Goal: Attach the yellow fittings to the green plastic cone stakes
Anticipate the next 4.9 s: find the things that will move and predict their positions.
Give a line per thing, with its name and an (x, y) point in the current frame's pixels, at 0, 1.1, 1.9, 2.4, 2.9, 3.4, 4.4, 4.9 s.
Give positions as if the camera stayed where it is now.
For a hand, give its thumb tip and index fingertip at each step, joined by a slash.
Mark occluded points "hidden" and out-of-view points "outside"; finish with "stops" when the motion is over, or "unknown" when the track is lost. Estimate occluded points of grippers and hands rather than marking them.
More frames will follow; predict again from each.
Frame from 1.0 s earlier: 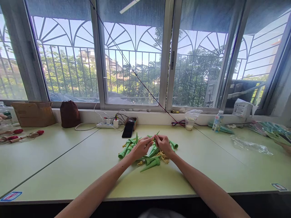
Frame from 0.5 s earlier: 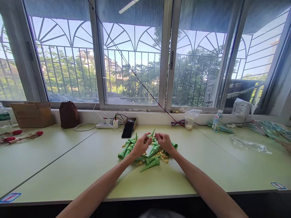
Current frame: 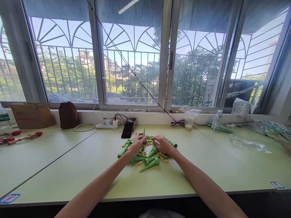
small yellow fitting: hidden hidden hidden hidden (146, 144) (146, 145) (148, 138) (150, 136)
right hand: (153, 142)/(151, 141) (146, 148)/(146, 149) (145, 149)/(146, 150) (146, 146)/(149, 149) (145, 147)/(149, 150) (146, 147)/(149, 150) (150, 139)/(149, 140) (152, 136)/(150, 138)

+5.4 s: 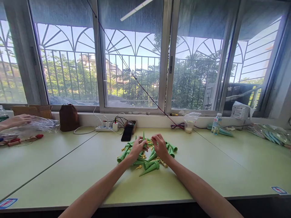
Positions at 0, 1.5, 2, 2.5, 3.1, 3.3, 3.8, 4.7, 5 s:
right hand: (153, 139)/(151, 140) (149, 143)/(148, 142) (149, 143)/(148, 144) (149, 143)/(148, 144) (149, 142)/(149, 146) (149, 143)/(148, 144) (149, 142)/(151, 149) (148, 144)/(149, 148) (149, 144)/(150, 150)

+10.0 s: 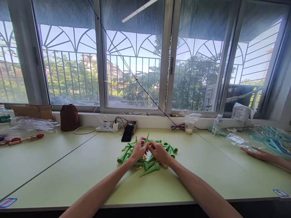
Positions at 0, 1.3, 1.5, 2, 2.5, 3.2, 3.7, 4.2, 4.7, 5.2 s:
left hand: (149, 142)/(147, 141) (150, 142)/(148, 142) (150, 142)/(148, 142) (150, 142)/(148, 142) (151, 144)/(150, 143) (152, 147)/(152, 141) (152, 149)/(152, 141) (151, 148)/(151, 140) stops
right hand: (149, 147)/(149, 149) (149, 147)/(149, 150) (148, 148)/(148, 148) (149, 145)/(147, 145) (150, 144)/(149, 145) (150, 144)/(151, 144) (150, 145)/(152, 143) (152, 142)/(154, 141) (153, 141)/(154, 140) (153, 142)/(152, 139)

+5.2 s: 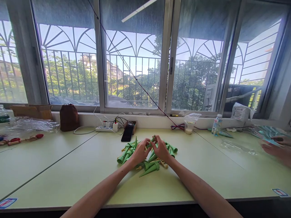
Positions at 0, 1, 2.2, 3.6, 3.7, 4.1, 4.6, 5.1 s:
green plastic cone stake: (152, 141) (157, 140) (163, 139) stops
right hand: (153, 142)/(152, 139) (155, 138)/(153, 138) (164, 135)/(163, 139) (159, 141)/(156, 138) (158, 141)/(156, 139) (156, 144)/(155, 142) (156, 144)/(156, 140) (156, 144)/(156, 143)

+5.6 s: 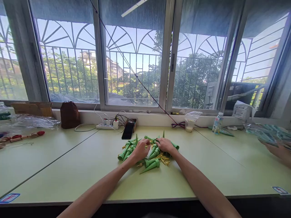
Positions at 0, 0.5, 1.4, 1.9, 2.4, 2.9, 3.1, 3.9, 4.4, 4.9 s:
green plastic cone stake: (156, 141) (156, 140) (157, 140) (159, 137) (159, 135) (156, 135) (154, 135) (154, 135) (151, 137) (151, 137)
left hand: (150, 145)/(151, 147) (150, 145)/(150, 147) (150, 145)/(151, 147) (150, 145)/(150, 147) (150, 146)/(151, 147) (150, 146)/(151, 145) (149, 146)/(151, 145) (150, 142)/(151, 139) (151, 142)/(152, 137) (149, 136)/(150, 136)
right hand: (156, 142)/(156, 141) (156, 142)/(158, 143) (156, 143)/(158, 143) (157, 141)/(157, 139) (157, 139)/(156, 135) (154, 138)/(152, 136) (153, 139)/(150, 136) (152, 138)/(150, 140) (152, 139)/(150, 142) (151, 140)/(150, 138)

